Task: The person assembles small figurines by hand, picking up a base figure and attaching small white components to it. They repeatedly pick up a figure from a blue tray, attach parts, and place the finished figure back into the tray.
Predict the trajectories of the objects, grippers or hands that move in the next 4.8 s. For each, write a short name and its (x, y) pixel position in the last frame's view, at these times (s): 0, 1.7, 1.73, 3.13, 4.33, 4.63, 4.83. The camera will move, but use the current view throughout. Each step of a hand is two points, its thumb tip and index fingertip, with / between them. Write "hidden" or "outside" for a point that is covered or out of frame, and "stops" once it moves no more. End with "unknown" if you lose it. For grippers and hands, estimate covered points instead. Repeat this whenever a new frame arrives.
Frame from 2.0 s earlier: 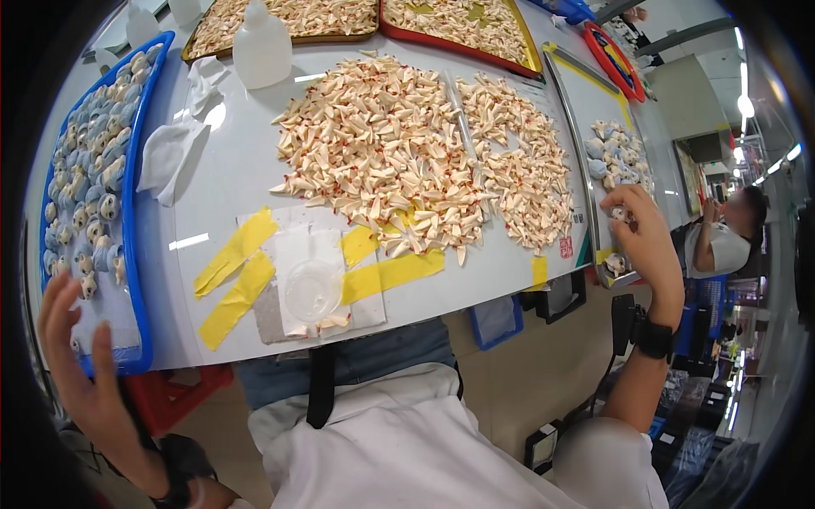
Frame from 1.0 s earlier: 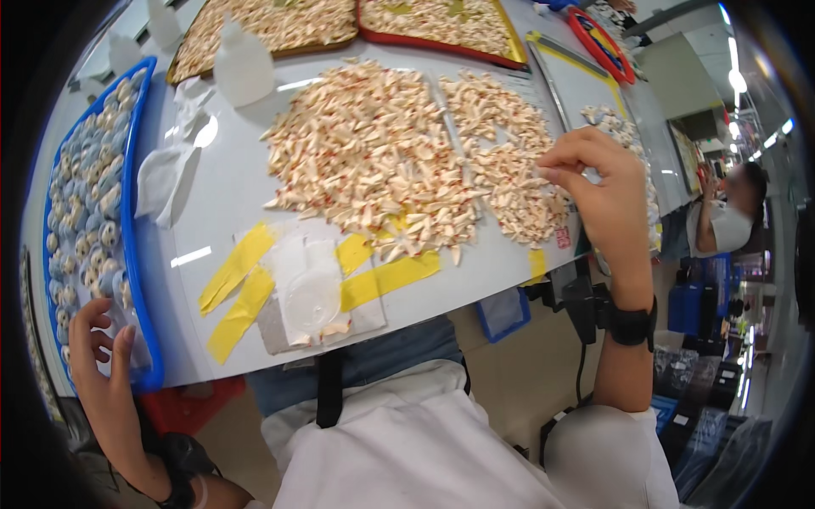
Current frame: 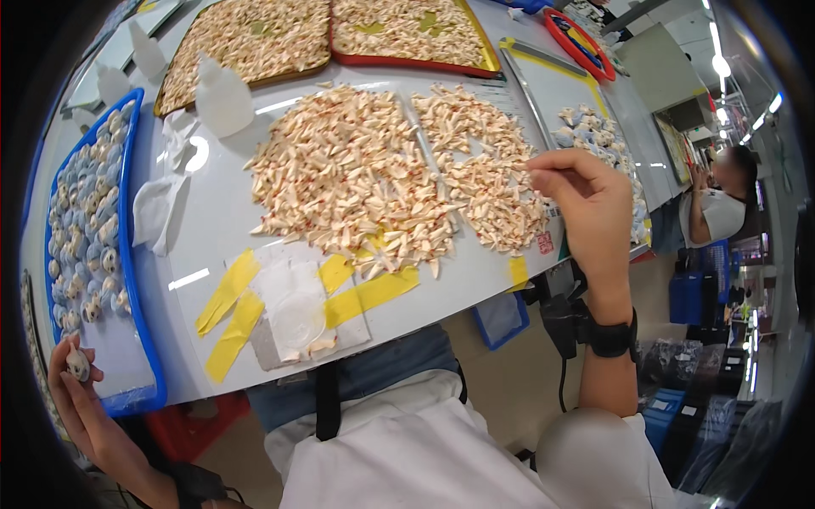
blue-haired figurine head: (79, 365) (218, 411) (219, 411) (333, 453) (224, 398) (227, 393) (241, 399)
small cream red-tipped ear piece: (528, 169) (471, 236) (465, 236) (349, 451) (296, 316) (307, 332) (293, 323)
left hand: (67, 376)/(66, 342) (215, 439)/(214, 374) (220, 441)/(214, 375) (354, 457)/(344, 459) (242, 423)/(214, 362) (244, 411)/(215, 354) (267, 431)/(227, 367)
right hand: (538, 174)/(536, 165) (490, 242)/(482, 212) (483, 245)/(474, 215) (352, 476)/(351, 439) (305, 321)/(298, 305) (328, 310)/(302, 307) (309, 319)/(292, 307)

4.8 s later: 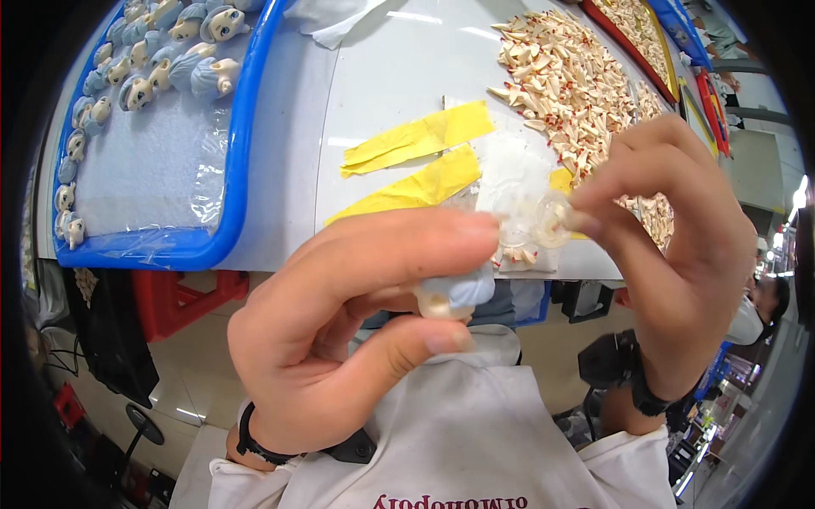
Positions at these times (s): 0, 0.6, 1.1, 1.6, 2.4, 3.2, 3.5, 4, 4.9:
blue-haired figurine head: (453, 291) (511, 374) (410, 283) (386, 266) (402, 291) (454, 316) (489, 319) (487, 334) (699, 254)
small cream red-tipped ear piece: (564, 216) (532, 373) (423, 304) (393, 288) (397, 316) (420, 320) (446, 316) (450, 349) hidden
small cream red-tipped ear piece: hidden hidden hidden hidden (683, 176) (565, 217) (579, 283) (509, 330) hidden
left hand: (483, 355)/(445, 230) (506, 376)/(531, 319) (447, 339)/(409, 239) (415, 311)/(383, 218) (452, 341)/(385, 231) (504, 394)/(456, 287) (541, 413)/(461, 251) (519, 437)/(449, 284) (172, 124)/(192, 63)
right hand: (582, 222)/(605, 200) (559, 323)/(586, 357) (628, 177)/(626, 147) (636, 148)/(635, 134) (679, 188)/(691, 177) (596, 226)/(607, 216) (588, 289)/(610, 271) (527, 325)/(555, 327) (697, 258)/(699, 243)

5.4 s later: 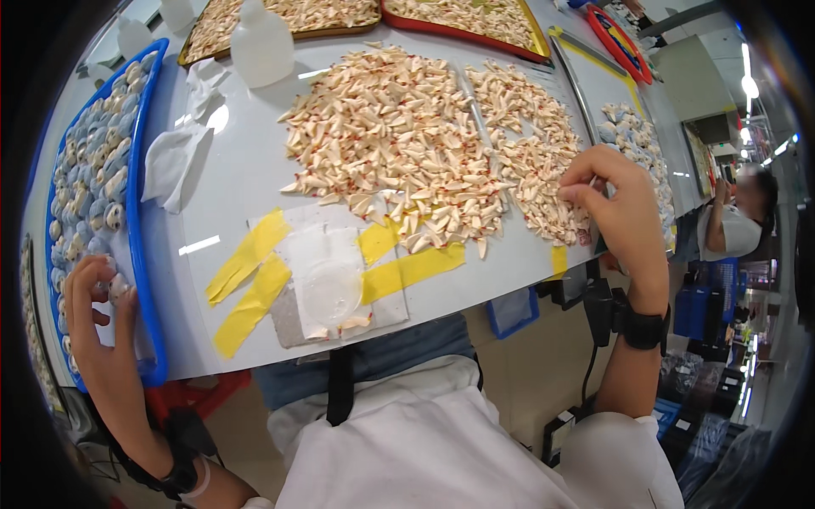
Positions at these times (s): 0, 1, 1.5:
blue-haired figurine head: (116, 288) (231, 394) (227, 392)
small cream red-tipped ear piece: hidden (566, 194) (348, 296)
left hand: (115, 299)/(106, 268) (244, 423)/(227, 355) (229, 412)/(229, 340)
right hand: (578, 190)/(581, 182) (576, 193)/(581, 183) (381, 281)/(370, 271)

